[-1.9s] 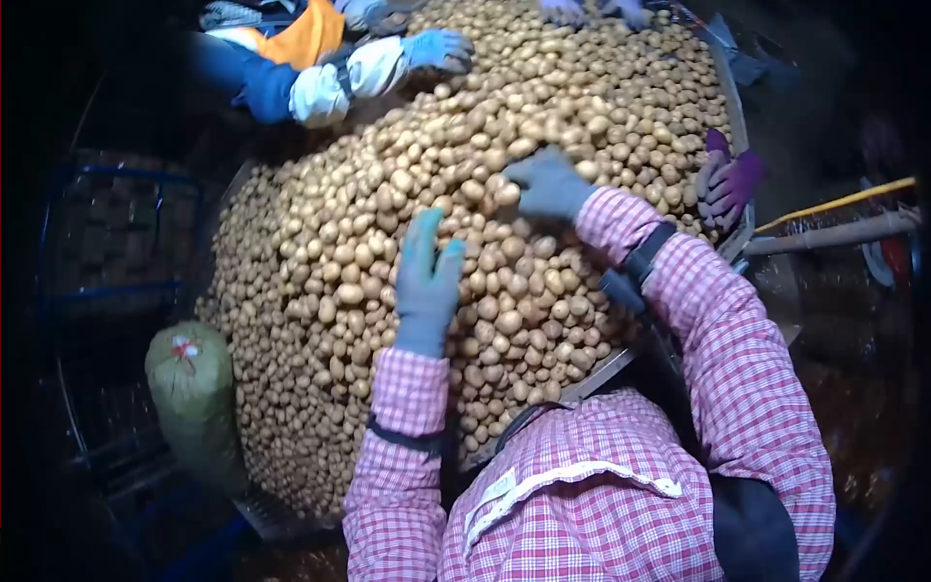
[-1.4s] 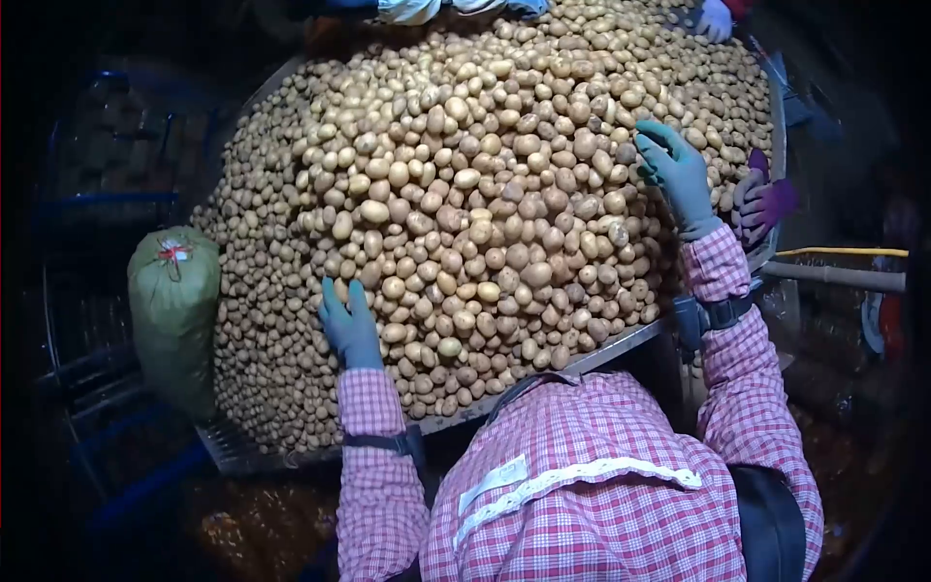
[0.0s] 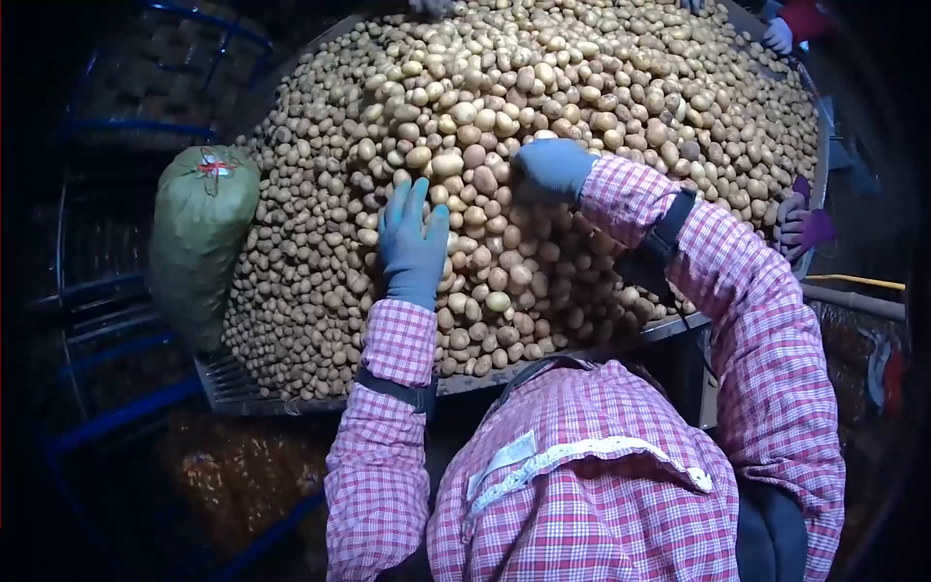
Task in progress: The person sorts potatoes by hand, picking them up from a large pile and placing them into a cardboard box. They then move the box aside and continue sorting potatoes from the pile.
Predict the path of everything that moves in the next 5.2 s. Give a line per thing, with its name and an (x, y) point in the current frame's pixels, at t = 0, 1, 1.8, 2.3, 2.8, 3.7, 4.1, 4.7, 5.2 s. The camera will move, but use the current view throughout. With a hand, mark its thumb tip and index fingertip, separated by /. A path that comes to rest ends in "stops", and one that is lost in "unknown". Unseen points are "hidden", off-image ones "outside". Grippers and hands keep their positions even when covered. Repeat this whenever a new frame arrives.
pinkish potato: hidden (445, 172) (672, 220) (763, 440) hidden hidden hidden hidden hidden
handful of potatoes: hidden (626, 198) (678, 251) (746, 451) hidden hidden hidden hidden hidden
left hand: (439, 210)/(421, 181) (441, 166)/(446, 147) (535, 182)/(531, 157) (525, 171)/(529, 147) (528, 178)/(524, 132) (650, 90)/(630, 56) (576, 157)/(556, 105) (429, 97)/(392, 78) (618, 96)/(590, 62)
right hand: (524, 193)/(528, 174) (632, 170)/(611, 165) (678, 193)/(653, 222) (774, 441)/(765, 433) (710, 267)/(713, 242) (666, 101)/(667, 103) (699, 135)/(686, 132) (639, 114)/(630, 109) (673, 80)/(647, 72)

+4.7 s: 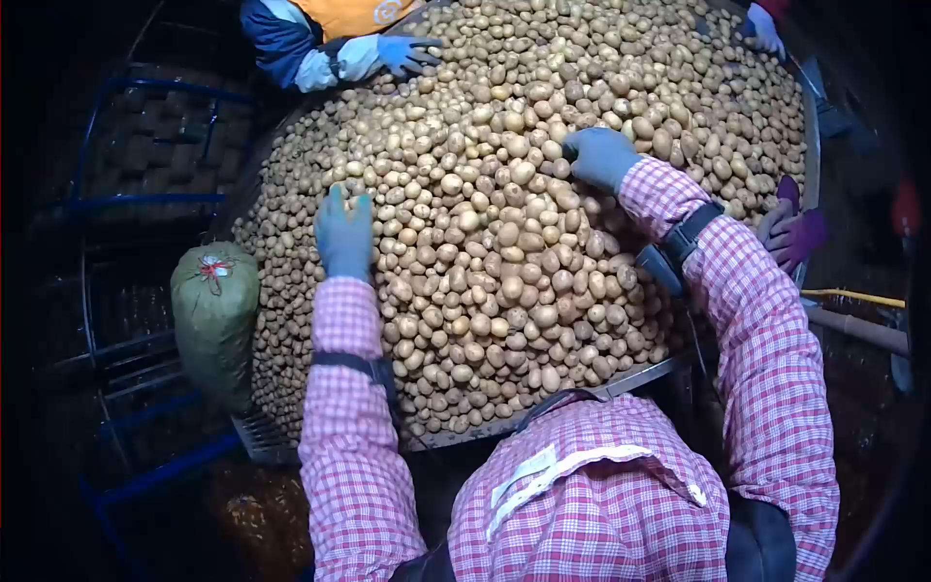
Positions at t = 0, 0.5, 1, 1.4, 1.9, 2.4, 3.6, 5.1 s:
left hand: (365, 199)/(332, 184) (536, 161)/(506, 124) (382, 219)/(354, 217) (473, 228)/(434, 192) (365, 227)/(353, 215) (334, 226)/(320, 209) (492, 381)/(506, 351) (403, 309)/(379, 286)
right hand: (577, 162)/(569, 156) (586, 131)/(560, 126) (625, 195)/(602, 191) (521, 230)/(499, 225) (503, 298)/(494, 307) (526, 319)/(517, 323) (733, 445)/(729, 432) (442, 211)/(439, 202)

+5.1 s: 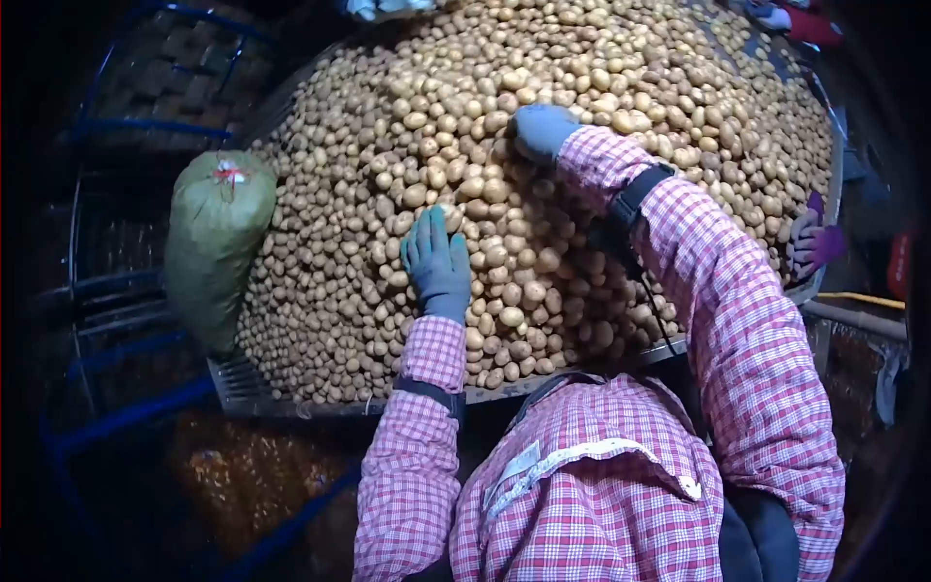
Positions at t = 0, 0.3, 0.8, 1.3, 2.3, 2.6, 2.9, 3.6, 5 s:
left hand: (458, 237)/(436, 208) (457, 236)/(433, 207) (455, 237)/(430, 210) (403, 238)/(373, 230) (434, 270)/(408, 251) (406, 215)/(388, 206) (396, 222)/(391, 218) (406, 266)/(401, 265) (373, 267)/(378, 260)
right hand: (527, 139)/(521, 133) (512, 144)/(509, 139) (516, 163)/(510, 152) (569, 200)/(555, 190) (528, 309)/(521, 320) (545, 307)/(538, 318) (534, 321)/(525, 332) (494, 301)/(478, 331) (453, 340)/(442, 335)

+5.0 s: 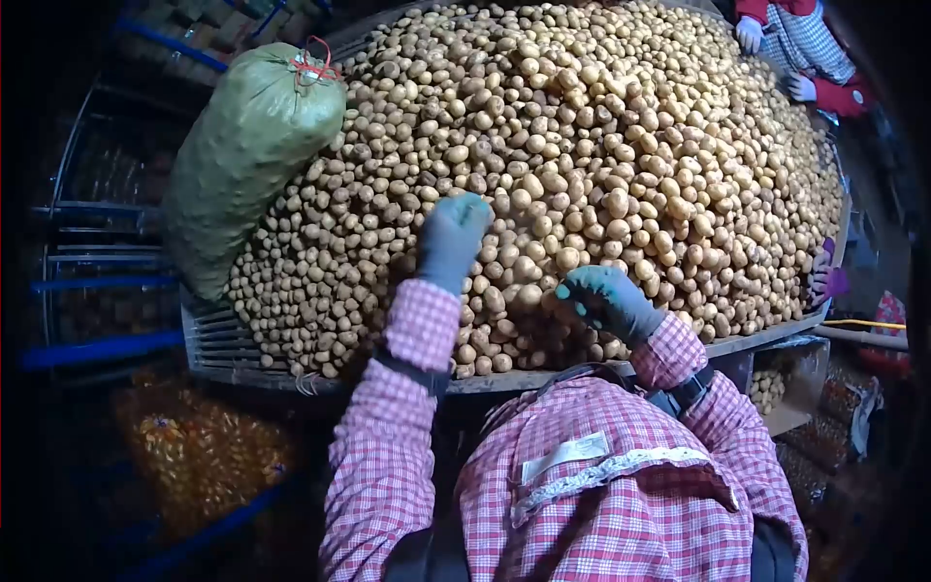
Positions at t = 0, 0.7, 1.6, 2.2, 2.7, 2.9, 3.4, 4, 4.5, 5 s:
handful of small brown potatoes: (588, 304) (602, 309) (654, 298) (672, 302) (682, 309) (688, 314) (681, 316) (723, 391) (751, 491) hidden
left hand: (488, 208)/(488, 204) (488, 225)/(487, 201) (505, 115)/(499, 101) (500, 135)/(495, 126) (496, 100)/(489, 88) (505, 110)/(500, 94) (692, 282)/(698, 253) (745, 371)/(757, 323) (699, 366)/(714, 327) (700, 365)/(713, 326)
right hand: (570, 305)/(558, 297) (587, 286)/(571, 291) (669, 259)/(631, 268) (676, 261)/(657, 282) (684, 271)/(665, 295) (692, 280)/(674, 296) (706, 272)/(667, 262) (738, 370)/(721, 349) (770, 487)/(760, 474) (744, 487)/(743, 485)

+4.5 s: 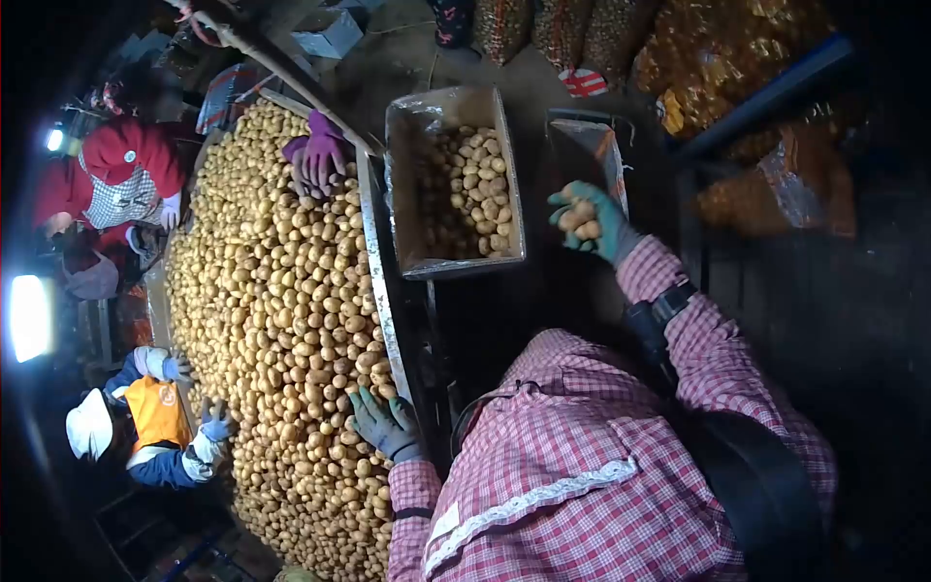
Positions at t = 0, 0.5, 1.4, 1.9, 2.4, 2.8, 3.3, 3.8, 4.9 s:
left hand: (397, 398)/(360, 386) (396, 396)/(360, 388) (331, 441)/(282, 451) (270, 395)/(230, 400) (248, 352)/(217, 358) (303, 438)/(274, 443) (308, 439)/(285, 445) (305, 438)/(284, 447) (306, 448)/(293, 451)
right hand: (571, 185)/(555, 205) (603, 178)/(606, 169) (335, 424)/(292, 380) (290, 378)/(255, 346) (248, 335)/(234, 319) (242, 313)/(228, 293) (242, 277)/(228, 274) (228, 344)/(212, 334) (228, 342)/(214, 345)

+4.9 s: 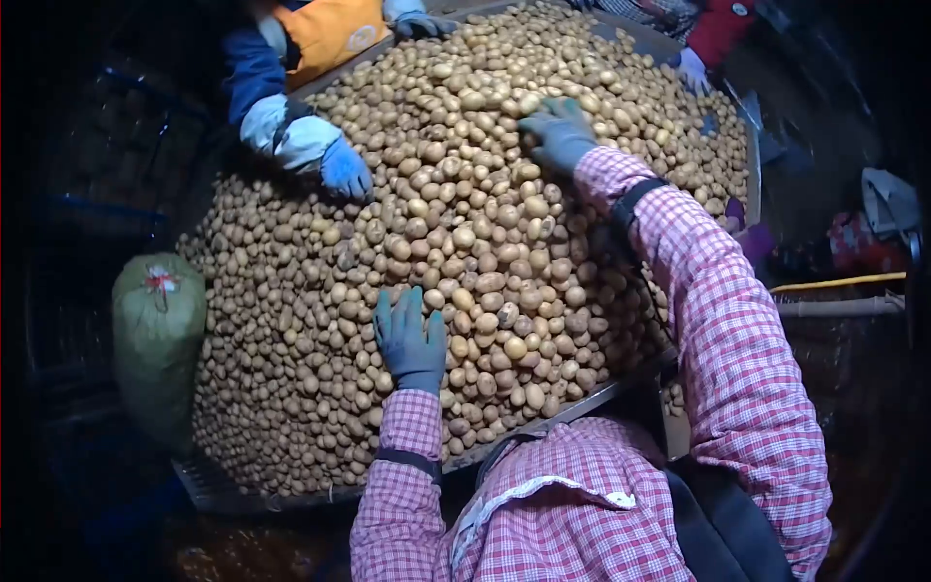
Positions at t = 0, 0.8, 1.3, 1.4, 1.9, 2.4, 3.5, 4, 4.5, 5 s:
small tan potato: hidden hidden hidden hidden hidden hidden hidden (358, 273) (461, 366) hidden
left hand: (435, 315)/(417, 293) (438, 324)/(418, 300) (436, 321)/(418, 297) (435, 322)/(419, 298) (435, 324)/(417, 299) (386, 331)/(338, 306) (355, 297)/(336, 291) (363, 300)/(354, 291) (396, 373)/(376, 346) (450, 360)/(392, 328)
right hand: (536, 151)/(521, 124) (545, 214)/(534, 183) (368, 263)/(357, 234) (392, 255)/(377, 233) (526, 195)/(527, 158) (435, 374)/(413, 332) (440, 327)/(436, 316) (438, 360)/(434, 356) (458, 370)/(445, 370) (499, 397)/(493, 409)

